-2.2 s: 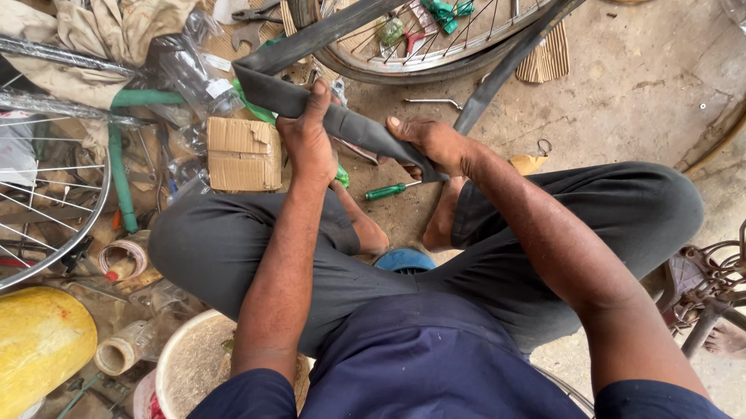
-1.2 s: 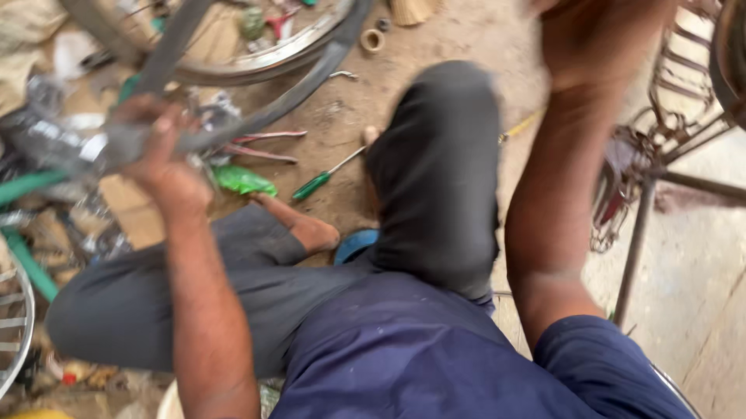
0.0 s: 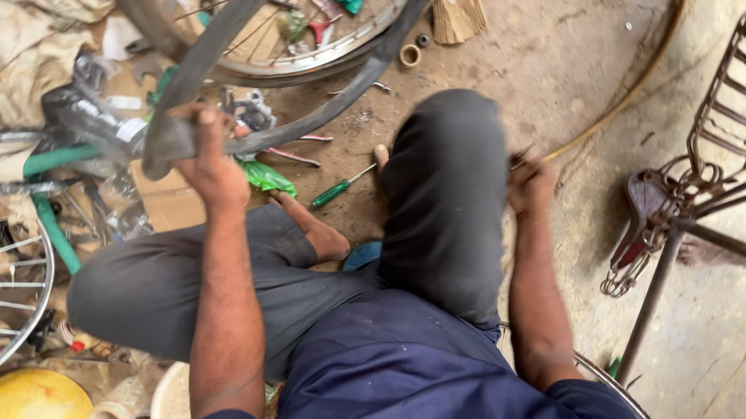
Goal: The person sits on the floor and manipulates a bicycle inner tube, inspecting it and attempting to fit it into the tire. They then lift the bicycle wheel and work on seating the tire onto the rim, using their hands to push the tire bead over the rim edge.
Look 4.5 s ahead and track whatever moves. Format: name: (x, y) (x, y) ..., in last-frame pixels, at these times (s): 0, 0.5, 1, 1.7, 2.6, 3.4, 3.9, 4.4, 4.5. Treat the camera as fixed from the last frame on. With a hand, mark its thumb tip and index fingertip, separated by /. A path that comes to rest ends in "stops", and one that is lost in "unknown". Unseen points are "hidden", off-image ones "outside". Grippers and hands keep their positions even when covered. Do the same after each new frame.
black bicycle inner tube: (173, 137) (180, 150) (177, 160) (191, 160) (191, 156) (182, 164) (200, 161) (207, 160) (207, 161)
small brass valve nut: hidden hidden hidden hidden hidden (279, 117) (265, 152) hidden hidden
left hand: (212, 116)/(208, 113) (216, 120)/(225, 116) (211, 127)/(226, 123) (228, 129)/(245, 122) (259, 121)/(235, 122) (217, 129)/(228, 128) (227, 135)/(251, 130) (234, 136)/(252, 113) (232, 139)/(245, 109)
right hand: (514, 156)/(513, 154) (344, 53)/(339, 64) (271, 108)/(261, 106) (270, 125)/(259, 120) (311, 78)/(294, 63) (286, 117)/(268, 91) (272, 150)/(275, 140) (258, 146)/(253, 134) (258, 140)/(253, 131)

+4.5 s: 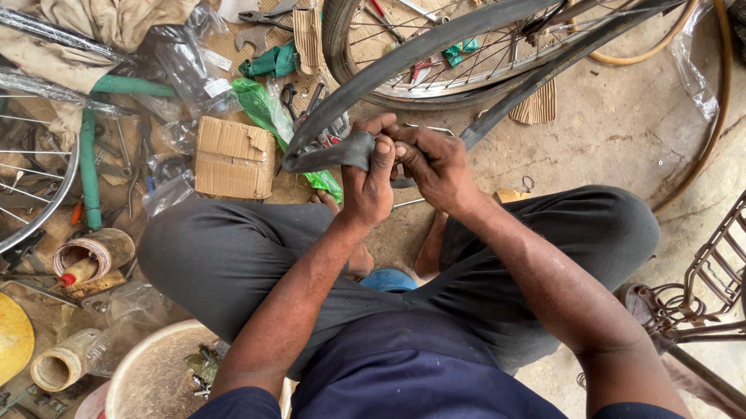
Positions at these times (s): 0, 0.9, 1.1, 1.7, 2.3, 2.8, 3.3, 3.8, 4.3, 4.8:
yellow air hose with brass nozzle: (704, 157) (704, 157) (704, 157) (704, 157) (704, 157) (718, 234) outside (607, 121) (488, 87) (484, 98)
left hand: (384, 143)/(393, 122) (380, 145)/(384, 109) (374, 140)/(381, 108) (398, 161)/(386, 104) (392, 149)/(369, 112) (384, 150)/(372, 113) (385, 148)/(374, 111) (391, 150)/(376, 126) (396, 148)/(380, 129) (398, 148)/(384, 131)
right hand: (393, 152)/(389, 142) (397, 153)/(393, 123) (399, 154)/(393, 127) (419, 134)/(406, 137) (595, 230)/(599, 226) (540, 258)/(547, 243) outside (422, 127)/(414, 129) (443, 106)/(417, 129) (436, 116)/(417, 137)

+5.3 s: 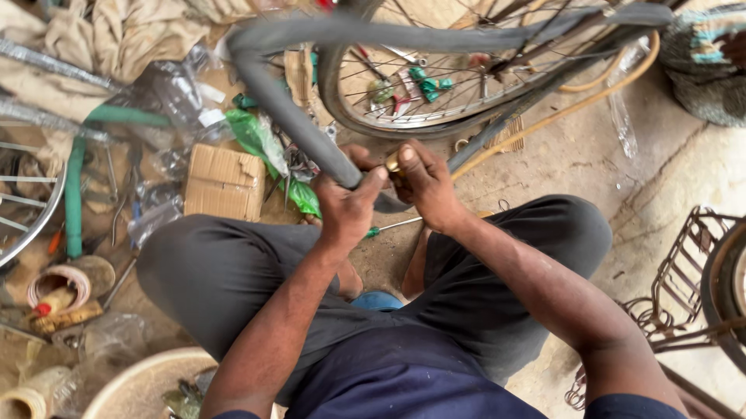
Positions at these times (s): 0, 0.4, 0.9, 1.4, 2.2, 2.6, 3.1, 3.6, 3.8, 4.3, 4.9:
black bicycle inner tube: (321, 151) (313, 152) (293, 148) (282, 145) (289, 91) (343, 114) (364, 140) (373, 142) (370, 144) (376, 143) (391, 124)
yellow air hose with brass nozzle: (554, 118) (581, 122) (578, 125) (572, 128) (690, 156) (659, 149) stops
left hand: (382, 171)/(373, 163) (380, 172)/(365, 163) (378, 174)/(359, 162) (375, 176)/(359, 165) (285, 122)/(230, 87) (340, 148)/(317, 115) (364, 189)/(362, 154) (369, 191)/(369, 152) (370, 194)/(370, 153) (362, 199)/(360, 156) (364, 195)/(364, 151)
right hand: (407, 149)/(396, 171) (406, 148)/(396, 170) (402, 150)/(395, 172) (401, 152)/(391, 175) (613, 201)/(608, 198) (589, 116)/(591, 100) (380, 160)/(374, 146) (512, 93)/(496, 81) (443, 141)/(415, 136) (410, 166)/(414, 128) (453, 134)/(477, 84)

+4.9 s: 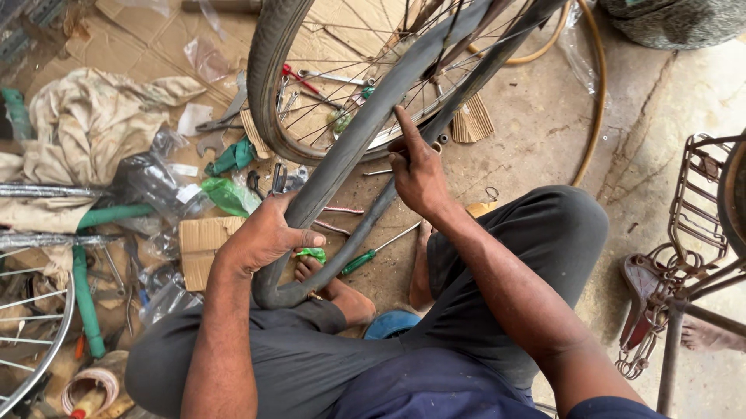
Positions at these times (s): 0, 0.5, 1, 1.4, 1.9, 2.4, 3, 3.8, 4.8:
black bicycle inner tube: (332, 169) (322, 174) (314, 182) (320, 172) (330, 163) (327, 163) (317, 168) (318, 170) (323, 174)
right hand: (398, 157)/(401, 107) (377, 182)/(367, 139) (333, 244)/(302, 216) (358, 203)/(333, 176) (389, 159)/(385, 117) (364, 191)/(349, 152) (344, 220)/(314, 192) (351, 187)/(341, 176) (337, 159)/(329, 155)

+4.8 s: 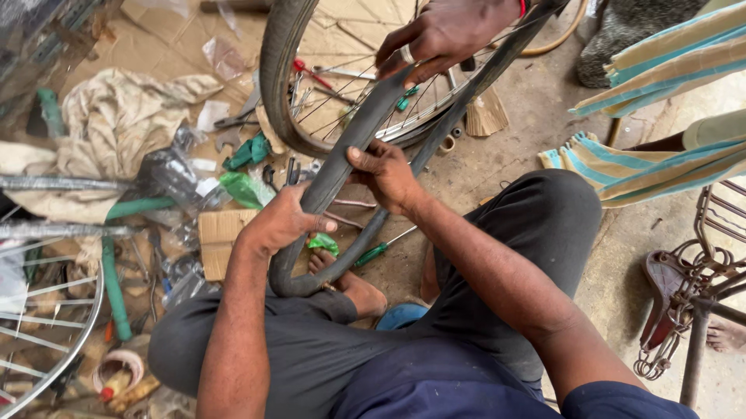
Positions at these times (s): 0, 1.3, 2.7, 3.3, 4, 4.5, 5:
black bicycle inner tube: (338, 165) (336, 170) (326, 176) (326, 173) (332, 167) (333, 172) (331, 178)
left hand: (338, 230)/(333, 196) (337, 231)/(328, 201) (327, 230)/(312, 191) stops
right hand: (352, 150)/(344, 146) (399, 132)/(391, 140) (327, 296)/(316, 281) (331, 295)/(344, 295) (335, 295)/(332, 268) (335, 298)/(348, 293) (338, 296)/(351, 295)

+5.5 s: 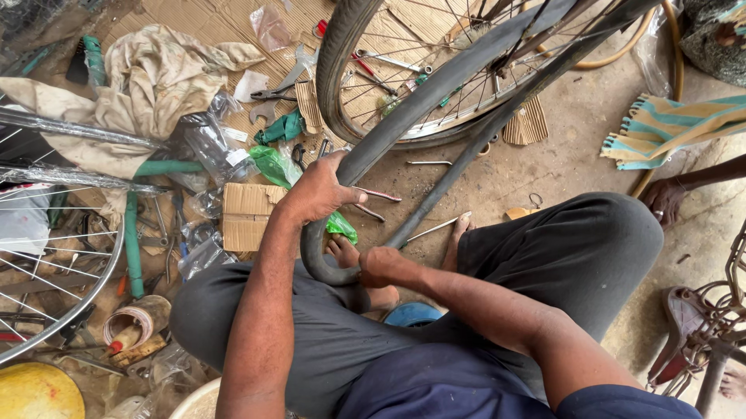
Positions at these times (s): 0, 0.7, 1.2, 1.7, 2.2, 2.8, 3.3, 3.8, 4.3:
black bicycle inner tube: (368, 149) (378, 153) (386, 155) (398, 135) (403, 130) (406, 131) (416, 119) stops
left hand: (367, 202)/(351, 158) (382, 200)/(373, 172) (388, 181)/(374, 166) (393, 145)/(393, 150) (398, 136)/(391, 142) (396, 136)/(390, 142) (421, 130)/(402, 137) (412, 119)/(410, 136) (413, 118)/(401, 131)
right hand: (363, 274)/(370, 269) (389, 199)/(391, 205) (414, 138)/(414, 148) (412, 134)/(402, 148) (409, 136)/(400, 151) (422, 127)/(409, 143) (419, 124)/(412, 142) (425, 127)/(411, 141) (418, 131)/(407, 145)

